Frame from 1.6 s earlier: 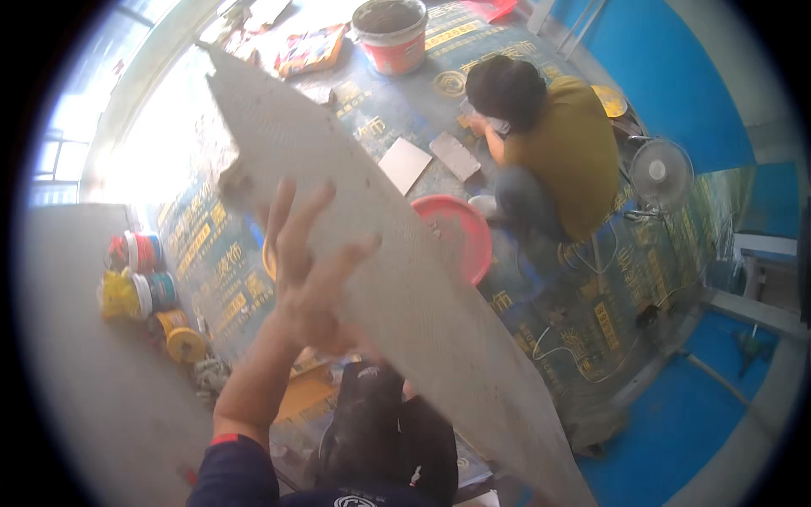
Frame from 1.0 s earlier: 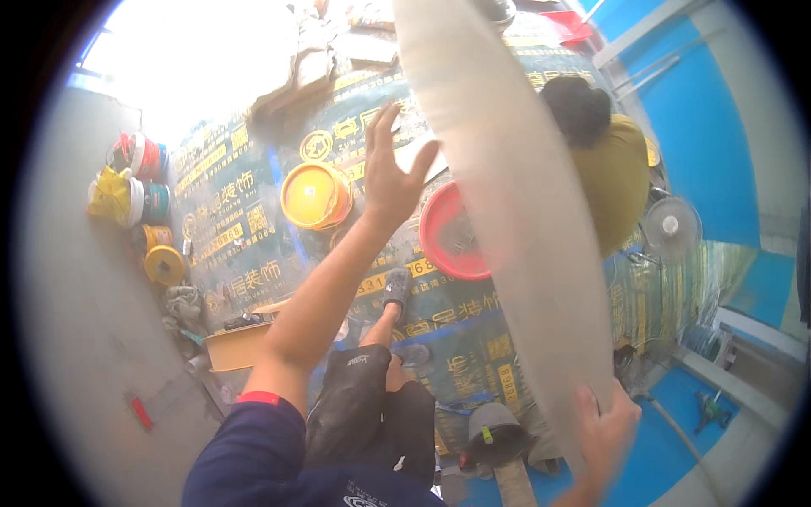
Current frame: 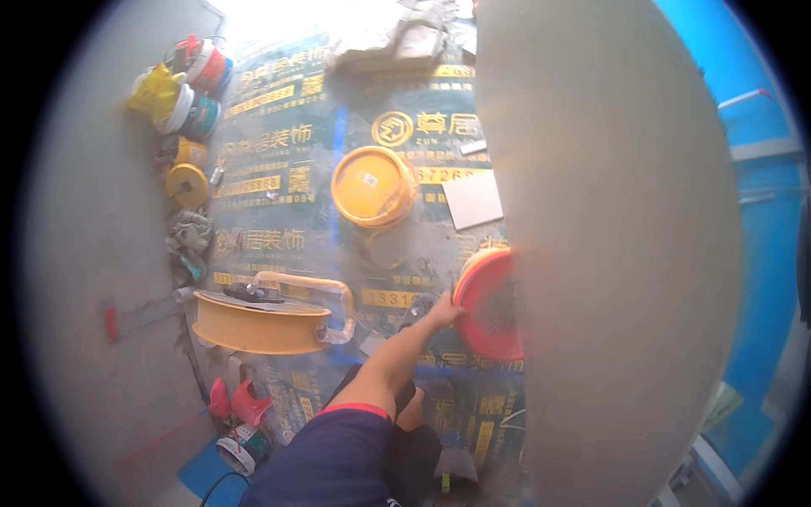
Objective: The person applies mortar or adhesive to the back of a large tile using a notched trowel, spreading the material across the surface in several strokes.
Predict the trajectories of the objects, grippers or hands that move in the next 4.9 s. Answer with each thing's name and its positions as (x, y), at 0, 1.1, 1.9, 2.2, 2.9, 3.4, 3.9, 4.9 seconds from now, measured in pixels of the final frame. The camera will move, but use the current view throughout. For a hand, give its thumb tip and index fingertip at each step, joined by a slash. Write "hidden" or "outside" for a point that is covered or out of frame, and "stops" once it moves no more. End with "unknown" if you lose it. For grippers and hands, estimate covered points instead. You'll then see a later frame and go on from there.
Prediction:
large grey tile: (608, 253) (381, 342) (398, 373) (421, 364) (469, 309) (481, 331) (492, 371) (492, 371)
red plastic basin: (497, 304) (520, 316) (520, 316) (520, 316) hidden hidden hidden hidden
left hand: (466, 309)/(455, 297) (295, 440)/(331, 377) (238, 374)/(261, 331) (254, 334)/(278, 299) (339, 262)/(348, 263) (349, 237)/(355, 243) (312, 319)/(302, 323) (320, 416)/(324, 387)
right hand: outside outside (488, 504)/(475, 505) (493, 503)/(479, 502) (487, 472)/(478, 468) (479, 451)/(470, 448) (436, 472)/(443, 476) (433, 480)/(434, 480)

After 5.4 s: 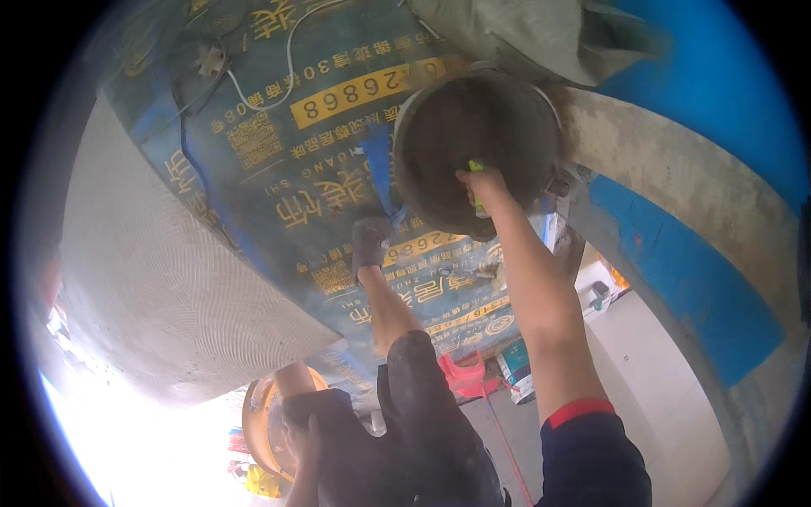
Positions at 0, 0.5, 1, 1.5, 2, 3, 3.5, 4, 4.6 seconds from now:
green-handled notched trowel: (474, 162) (464, 156) (476, 157) (510, 231) (205, 339) (444, 264) (530, 130) (488, 176) (479, 162)
left hand: (315, 420)/(281, 412) (305, 420)/(270, 411) (300, 415)/(268, 406) (298, 414)/(270, 402) (273, 424)/(250, 410) (274, 428)/(271, 416) (314, 407)/(303, 406) (313, 408)/(305, 409) (313, 419)/(279, 408)
right hand: (460, 181)/(464, 187) (444, 166)/(446, 169) (449, 178)/(448, 183) (476, 276)/(482, 272) (238, 381)/(243, 367) (433, 332)/(457, 317) (537, 158)/(540, 155) (486, 193)/(494, 187) (485, 190)/(491, 178)

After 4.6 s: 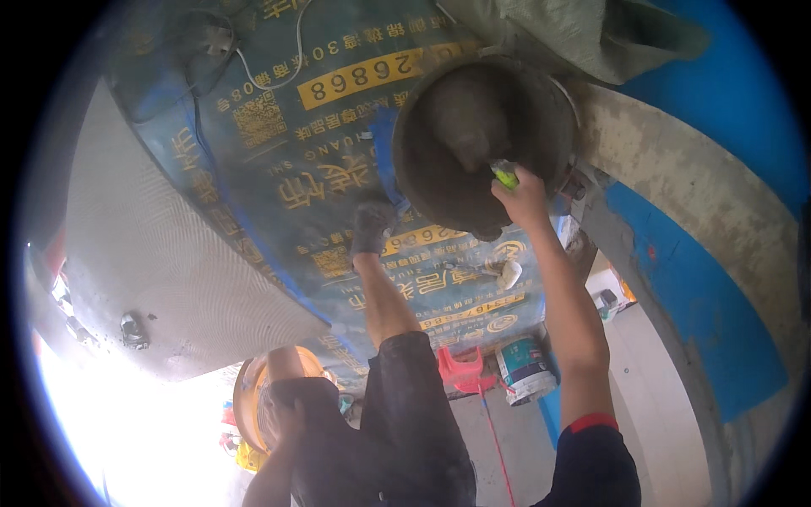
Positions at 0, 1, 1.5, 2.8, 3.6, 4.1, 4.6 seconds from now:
green-handled notched trowel: (489, 152) (372, 294) (171, 274) (524, 143) (482, 146) (486, 147) (531, 227)
left hand: (300, 402)/(268, 388) (260, 396)/(259, 393) (259, 396)/(248, 387) (295, 387)/(276, 377) (293, 398)/(267, 386) (283, 394)/(256, 381) (259, 389)/(255, 386)
right hand: (494, 182)/(501, 170) (389, 355)/(405, 330) (201, 296)/(182, 285) (508, 155)/(527, 171) (482, 151)/(471, 170) (502, 174)/(492, 186) (540, 272)/(529, 273)

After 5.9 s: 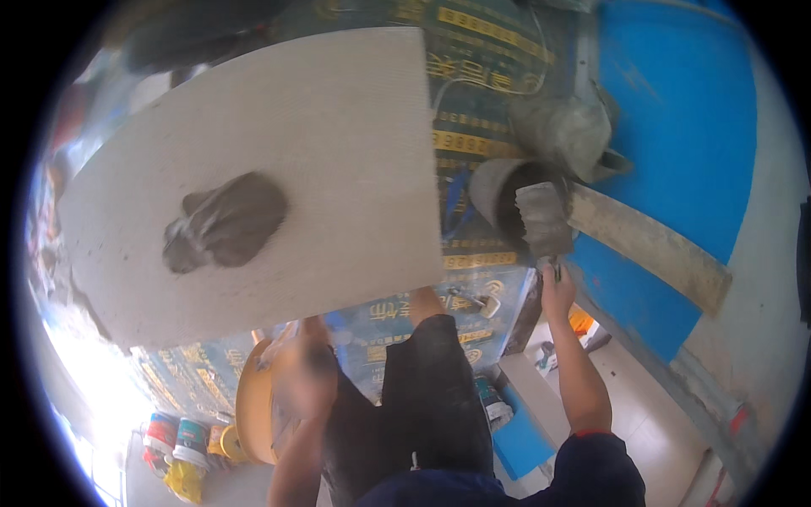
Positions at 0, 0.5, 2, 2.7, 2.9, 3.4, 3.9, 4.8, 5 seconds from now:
green-handled notched trowel: (546, 233) (515, 219) (549, 228) (324, 190) (324, 204) (352, 225) (405, 198) (412, 180) (407, 171)
left hand: (318, 355)/(312, 347) (339, 367)/(313, 356) (337, 363)/(317, 353) (309, 362)/(294, 350) (292, 363)/(285, 354) (309, 369)/(293, 354) (321, 375)/(295, 359) stops
right hand: (542, 265)/(548, 263) (514, 222)/(519, 230) (562, 248)/(560, 258) (353, 230)/(370, 210) (349, 256)/(360, 237) (350, 284)/(371, 278) (378, 251)/(399, 251) (380, 235)/(403, 231) (369, 227)/(395, 216)

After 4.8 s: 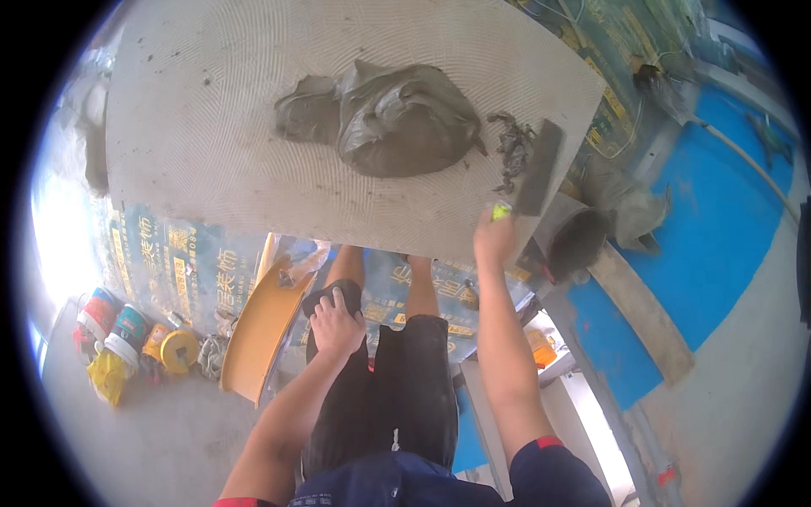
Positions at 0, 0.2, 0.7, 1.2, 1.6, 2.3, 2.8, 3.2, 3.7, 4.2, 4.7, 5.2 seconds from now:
green-handled notched trowel: (532, 180) (538, 172) (533, 175) (520, 203) (536, 227) (420, 162) (259, 172) (458, 190) (253, 175) (463, 135) (234, 148) (192, 23)
left hand: (355, 317)/(333, 291) (354, 317)/(330, 292) (354, 317)/(331, 291) (357, 319)/(333, 293) (373, 327)/(346, 303) (346, 300)/(312, 280) (347, 294)/(316, 276) (348, 298)/(317, 279) (350, 294)/(319, 276) (349, 296)/(319, 278) (354, 292)/(325, 276) (356, 290)/(327, 274)
right hand: (484, 208)/(499, 214) (484, 197)/(503, 199) (487, 213)/(488, 216) (522, 241)/(526, 245) (544, 257)/(549, 255) (431, 196)/(413, 218) (267, 203)/(291, 196) (441, 228)/(442, 245) (264, 212)/(284, 200) (471, 173)/(466, 194) (256, 169)/(279, 163) (216, 30)/(242, 10)

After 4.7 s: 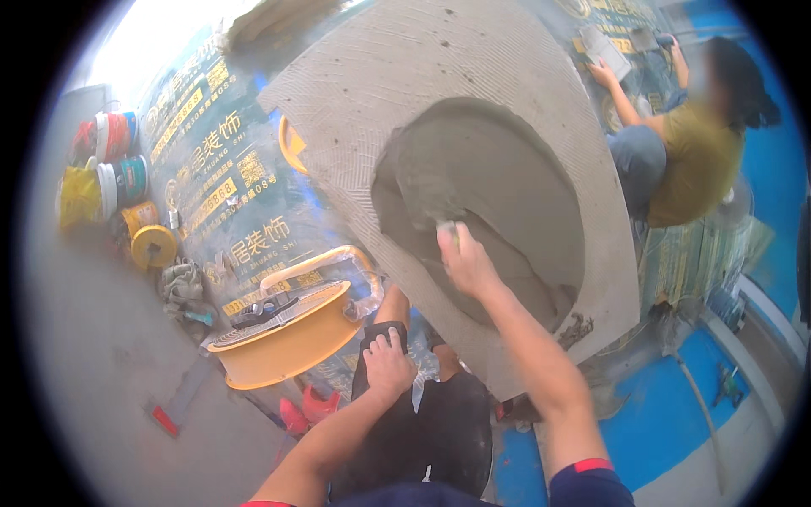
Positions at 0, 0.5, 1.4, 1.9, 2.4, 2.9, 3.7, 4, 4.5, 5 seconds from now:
green-handled notched trowel: (432, 196) (492, 58) (428, 221) (419, 110) (430, 61) (379, 102) (545, 3) (528, 10) (544, 30) (399, 86)
right hand: (442, 236)/(453, 242) (505, 96)/(526, 103) (445, 256)/(454, 264) (457, 147)/(482, 136) (453, 77)/(461, 108) (408, 139)/(438, 131) (550, 17)/(574, 39) (547, 27)/(555, 42) (564, 52)/(568, 61) (425, 107)/(438, 111)

